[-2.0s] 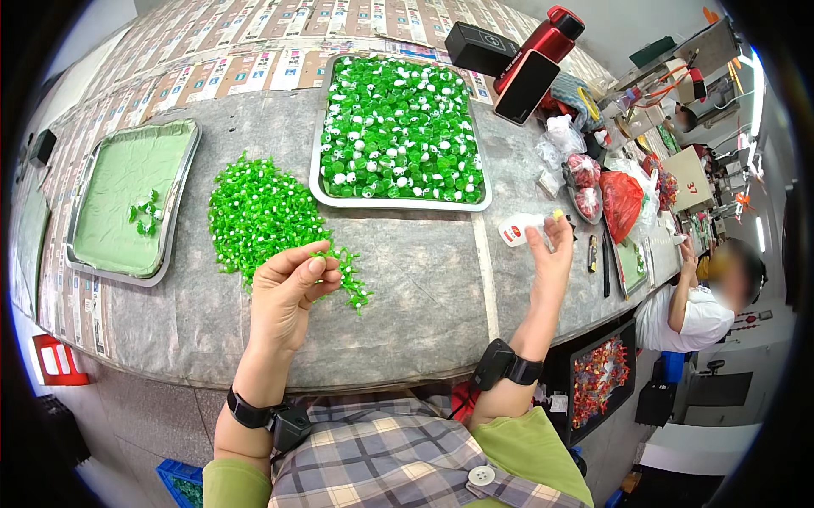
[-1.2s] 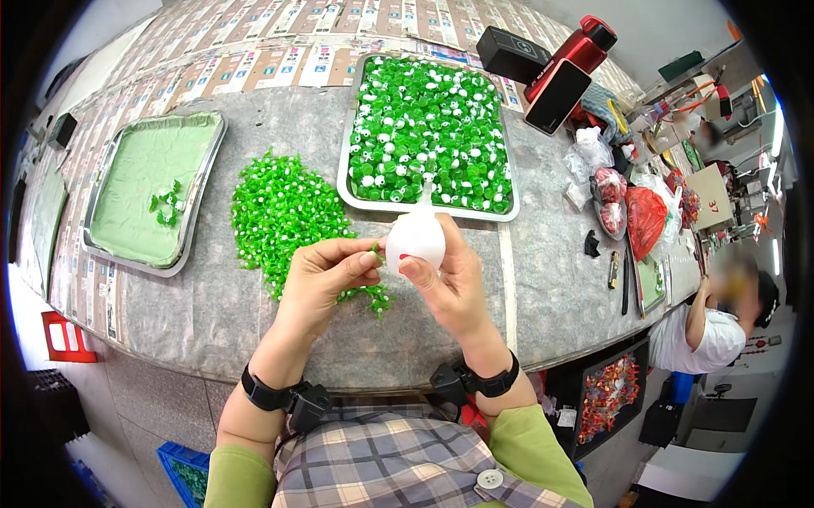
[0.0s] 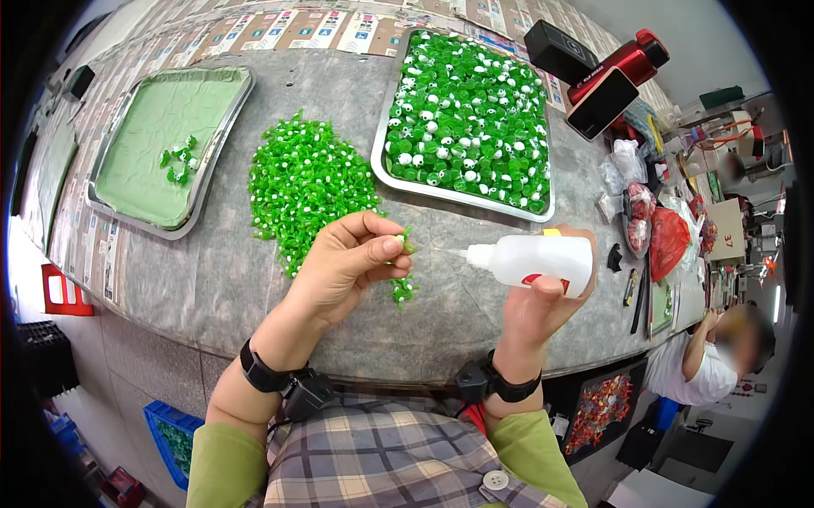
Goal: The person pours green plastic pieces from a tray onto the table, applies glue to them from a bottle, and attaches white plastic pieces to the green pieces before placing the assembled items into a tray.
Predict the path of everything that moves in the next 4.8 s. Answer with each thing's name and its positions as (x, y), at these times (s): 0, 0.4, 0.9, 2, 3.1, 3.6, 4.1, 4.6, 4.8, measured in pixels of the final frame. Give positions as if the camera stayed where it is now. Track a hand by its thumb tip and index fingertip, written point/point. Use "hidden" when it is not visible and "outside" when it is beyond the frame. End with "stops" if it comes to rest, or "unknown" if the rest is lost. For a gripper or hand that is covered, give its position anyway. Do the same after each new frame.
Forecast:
white glue bottle: (534, 262) (522, 265) (530, 264) (516, 259) (576, 233) stops
small green plastic sprig: (406, 240) (410, 243) (410, 240) hidden (391, 221) (402, 232) (399, 226) (410, 243) (412, 238)
green and white panda bead: hidden hidden hidden hidden hidden (455, 250) (450, 303) (435, 236) (428, 234)
right hand: (543, 284)/(559, 235) (513, 290)/(542, 245) (527, 285)/(545, 245) (520, 275)/(541, 241) (493, 180)/(505, 170) (491, 179)/(499, 162) (458, 322)/(454, 292) (435, 252)/(433, 226) (429, 251)/(424, 226)

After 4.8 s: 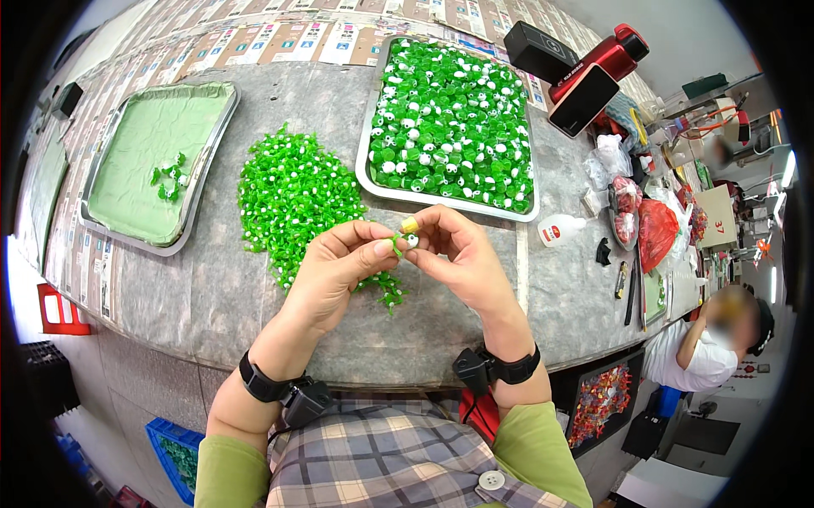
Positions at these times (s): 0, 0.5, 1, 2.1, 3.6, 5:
small green plastic sprig: (396, 245) (397, 250) (393, 247) (396, 250) (182, 147) (182, 147)
green and white panda bead: (411, 240) (417, 250) (419, 240) (408, 249) (179, 158) (179, 158)
small green plastic sprig: hidden hidden hidden hidden (411, 272) (373, 228)
left hand: (385, 244)/(391, 237) (384, 246)/(392, 239) (383, 243)/(391, 237) (391, 257)/(388, 248) (273, 182)/(273, 158) (363, 220)/(376, 221)
right hand: (415, 256)/(408, 232) (420, 258)/(413, 236) (422, 251)/(426, 228) (416, 260)/(416, 241) (422, 277)/(421, 263) (610, 225)/(618, 214)

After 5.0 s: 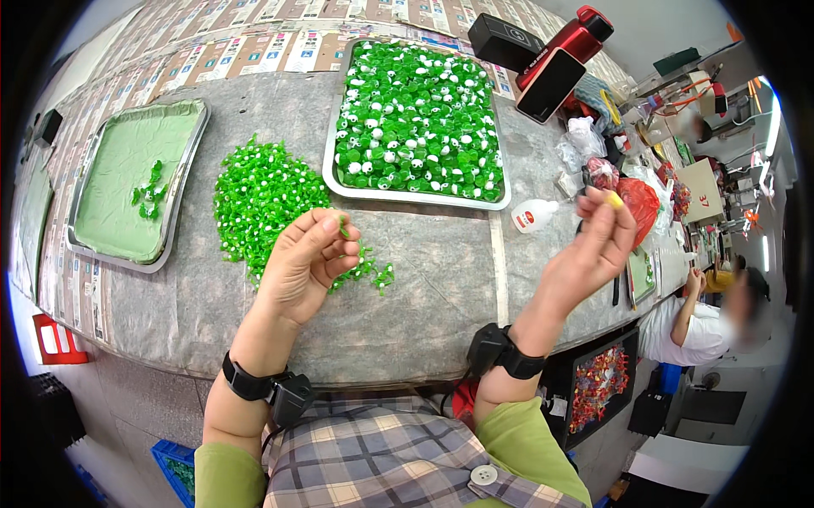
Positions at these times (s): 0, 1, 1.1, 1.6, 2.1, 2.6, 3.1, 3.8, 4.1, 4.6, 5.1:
white glue bottle: (533, 216) (501, 211) (503, 229) (479, 247) (485, 243) (493, 247) (474, 245) (542, 213) stops
small green plastic sprig: (342, 227) (363, 236) (365, 238) (365, 238) (364, 236) (363, 236) (359, 234) (354, 228) (352, 229) (348, 225) (357, 230)
green and white panda bead: hidden hidden hidden hidden hidden hidden hidden hidden hidden (413, 179) (373, 225)
left hand: (331, 220)/(344, 220) (351, 238)/(360, 230) (351, 240)/(359, 235) (353, 241)/(358, 235) (351, 238)/(356, 239) (352, 237)/(357, 234) (350, 235)/(355, 225) (343, 230)/(346, 220) (340, 230)/(343, 221) (341, 225)/(346, 216) (349, 229)/(355, 224)
right hand: (580, 205)/(588, 192) (503, 234)/(512, 195) (498, 249)/(517, 207) (459, 274)/(495, 223) (469, 267)/(499, 220) (496, 267)/(504, 223) (464, 262)/(490, 223) (537, 208)/(548, 198) (531, 186)/(547, 172) (423, 189)/(424, 170) (391, 232)/(381, 201)

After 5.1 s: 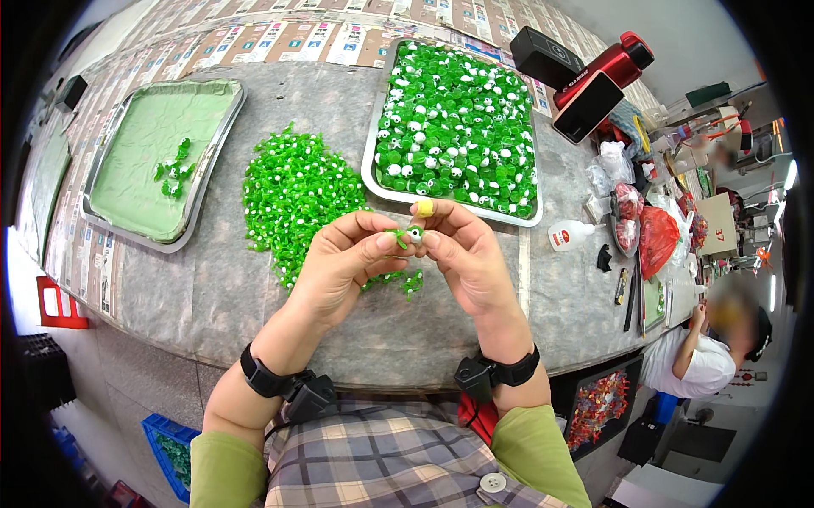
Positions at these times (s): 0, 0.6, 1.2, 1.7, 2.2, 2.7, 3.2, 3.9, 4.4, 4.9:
white glue bottle: (570, 235) (570, 235) (570, 235) (570, 235) (570, 235) (570, 235) (570, 235) (570, 235) (584, 218) (543, 255)
small green plastic sprig: (399, 237) (402, 240) (406, 246) (408, 255) (410, 255) (189, 154) (199, 140) stops
green and white panda bead: (415, 234) (416, 238) (417, 246) (419, 254) (420, 254) (190, 154) (197, 147) stops
small green plastic sprig: hidden hidden hidden hidden hidden (413, 275) (431, 248) (371, 222) (389, 234) (398, 243)
left hand: (387, 234)/(392, 229) (385, 237)/(391, 228) (399, 251)/(396, 241) (403, 261)/(400, 251) (404, 260)/(399, 253) (187, 163)/(181, 157) (415, 269)/(419, 243) (358, 215)/(375, 209) (386, 235)/(403, 217) (386, 242)/(389, 238)
right hand: (429, 240)/(421, 208) (427, 251)/(422, 225) (429, 257)/(424, 234) (427, 257)/(414, 236) (429, 251)/(412, 238) (422, 280)/(421, 263) (438, 250)/(441, 241) (612, 228)/(621, 222) (580, 219)/(583, 201) (539, 283)/(563, 234)

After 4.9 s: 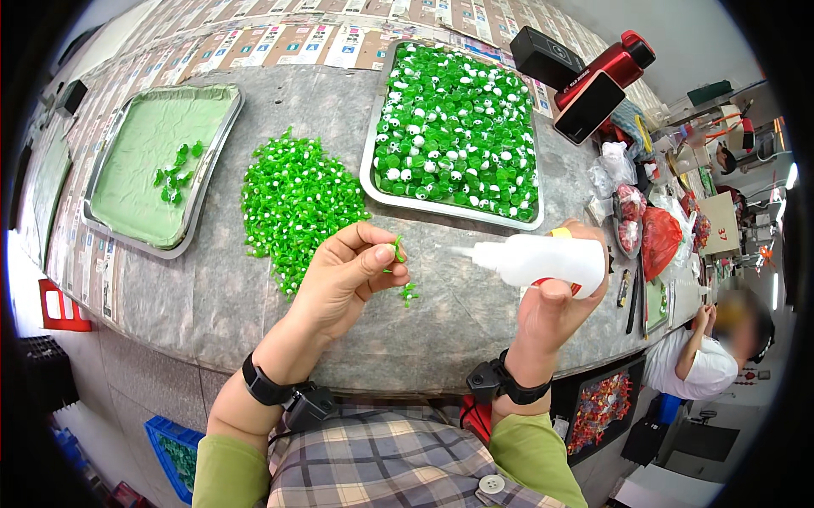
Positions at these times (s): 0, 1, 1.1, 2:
white glue bottle: (544, 262) (521, 269) (521, 266) (514, 269)
right hand: (539, 292)/(565, 240) (493, 291)/(536, 249) (504, 288)/(542, 246) (502, 287)/(532, 251)

